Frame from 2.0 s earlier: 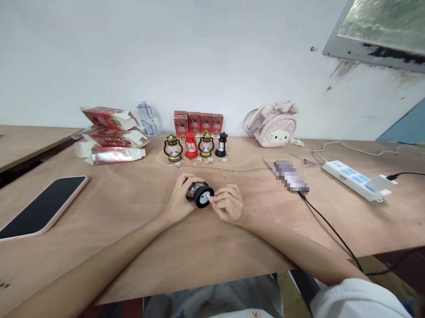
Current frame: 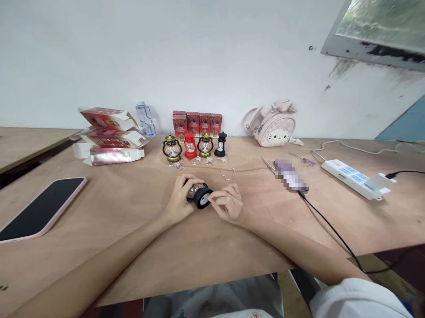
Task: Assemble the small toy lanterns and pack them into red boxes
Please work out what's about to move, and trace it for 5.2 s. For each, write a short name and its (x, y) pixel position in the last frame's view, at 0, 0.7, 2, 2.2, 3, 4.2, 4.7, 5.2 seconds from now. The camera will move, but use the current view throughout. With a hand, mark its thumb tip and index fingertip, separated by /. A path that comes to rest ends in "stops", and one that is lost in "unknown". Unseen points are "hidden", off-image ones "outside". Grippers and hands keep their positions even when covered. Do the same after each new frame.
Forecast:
black toy lantern with round clear globe: (199, 194) (198, 192) (199, 194) (199, 194) (199, 194) (186, 183) (187, 184) (185, 181)
thin wire lantern handle: (227, 174) (227, 174) (227, 174) (227, 174) (227, 174) hidden (227, 176) (218, 184)
left hand: (199, 196)/(203, 184) (199, 194)/(202, 183) (198, 196)/(203, 184) (198, 196)/(203, 184) (199, 196)/(203, 184) (181, 169)/(183, 172) (186, 171)/(185, 174) (179, 170)/(181, 171)
right hand: (212, 198)/(216, 207) (212, 196)/(214, 203) (211, 196)/(211, 198) (211, 196)/(211, 199) (206, 198)/(212, 190) (228, 180)/(223, 180) (225, 174)/(224, 171) (215, 179)/(215, 181)

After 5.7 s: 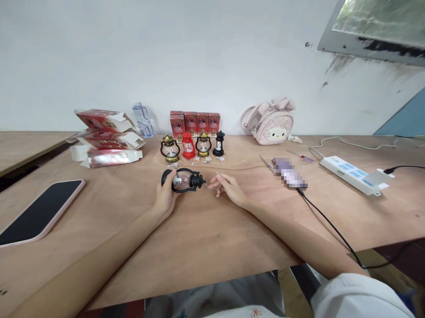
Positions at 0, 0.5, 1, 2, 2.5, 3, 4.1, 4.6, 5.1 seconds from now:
left hand: (177, 170)/(179, 171) (179, 170)/(180, 171) (179, 171)/(180, 171) (177, 170)/(179, 171) (182, 172)/(178, 172) stops
right hand: (216, 174)/(212, 184) (210, 186)/(206, 190) (211, 193)/(205, 188) (210, 190)/(211, 170) (207, 192)/(210, 172) (205, 196)/(206, 176) stops

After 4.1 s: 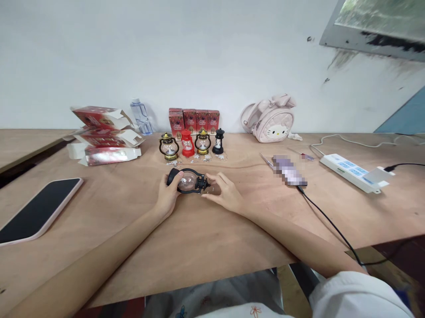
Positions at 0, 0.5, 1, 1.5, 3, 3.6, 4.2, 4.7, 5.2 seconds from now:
black toy lantern with round clear globe: (188, 181) (187, 181) (188, 181) (187, 181) (197, 181) (194, 176) (205, 191) stops
thin wire lantern handle: (210, 184) (209, 184) (209, 184) (208, 184) hidden (197, 176) (208, 190) stops
left hand: (184, 171)/(181, 172) (182, 170)/(181, 170) (182, 171)/(180, 171) (182, 172)/(180, 171) (204, 190)/(198, 177) (199, 184)/(193, 173) (209, 202)/(203, 187) (205, 199)/(205, 186) (204, 195)/(207, 184)
right hand: (203, 196)/(204, 174) (203, 195)/(205, 174) (205, 195)/(203, 175) (202, 195)/(204, 174) (213, 190)/(200, 178) (211, 189)/(216, 171) (214, 181)/(212, 182) (214, 180)/(210, 181) (215, 180)/(210, 177)

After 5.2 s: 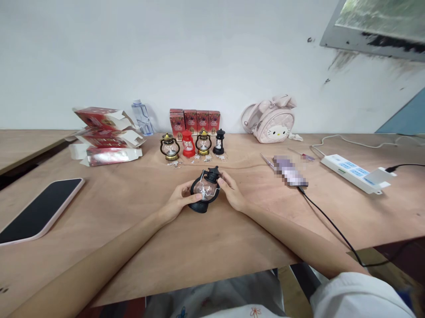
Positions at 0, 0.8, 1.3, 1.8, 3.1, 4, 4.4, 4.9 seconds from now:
black toy lantern with round clear globe: (205, 189) (230, 167) (242, 164) stops
red printed cardboard box: (101, 118) (101, 118) (101, 118) (101, 118) hidden (148, 108) (207, 186) (206, 189)
left hand: (204, 195)/(208, 184) (191, 193)/(196, 178) unknown
right hand: (216, 180)/(210, 178) (222, 172)/(232, 161) (238, 174)/(252, 159) (208, 230)/(198, 207) (210, 218)/(205, 202) (199, 228)/(189, 214) (214, 204)/(224, 182) (221, 198)/(216, 187)

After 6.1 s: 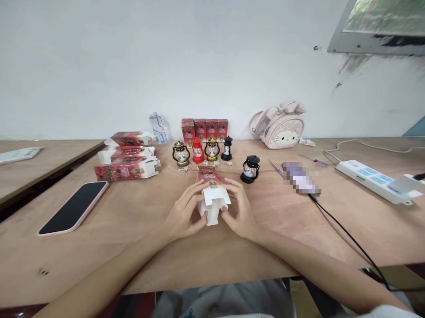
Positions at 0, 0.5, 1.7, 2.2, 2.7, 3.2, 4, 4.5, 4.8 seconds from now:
red printed cardboard box: (211, 190) (208, 186) (187, 199) (185, 202) (189, 197) (191, 198) (192, 200) (205, 188) (208, 177)
left hand: (206, 211)/(211, 199) (196, 209)/(209, 198) (199, 213)/(207, 207) (202, 218)/(207, 217) (209, 216)/(210, 195) (204, 208)/(208, 197) (206, 212)/(211, 201) (214, 229)/(216, 205) (206, 207)/(194, 180)
right hand: (221, 207)/(222, 188) (229, 199)/(218, 204) (220, 206)/(216, 204) (213, 221)/(208, 212) (217, 212)/(218, 207) (217, 209)/(218, 205) (211, 215)/(216, 196) (221, 204)/(214, 190) (215, 213)/(208, 206)

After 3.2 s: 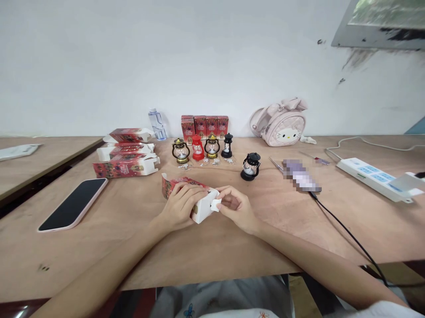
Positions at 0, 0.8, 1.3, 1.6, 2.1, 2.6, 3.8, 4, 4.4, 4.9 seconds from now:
black toy lantern with round clear globe: (250, 167) (250, 167) (250, 167) (250, 167) (250, 167) (250, 167) (219, 181) (210, 168) (210, 178) (210, 184)
red printed cardboard box: (191, 195) (192, 197) (205, 185) (208, 175) (209, 192) (209, 194) (210, 198) (211, 199) (211, 199) (212, 196)
left hand: (204, 205)/(207, 195) (206, 210)/(211, 198) (214, 226)/(216, 202) (206, 204)/(194, 177) (209, 206)/(200, 172) (207, 205)/(189, 185) unknown
right hand: (217, 207)/(218, 202) (211, 212)/(216, 193) (220, 201)/(214, 187) (214, 210)/(208, 203) (210, 219)/(204, 204) (225, 198)/(225, 178) (234, 160)/(234, 127) (211, 165)/(219, 135) (206, 184)/(203, 165) (218, 179)/(207, 173)

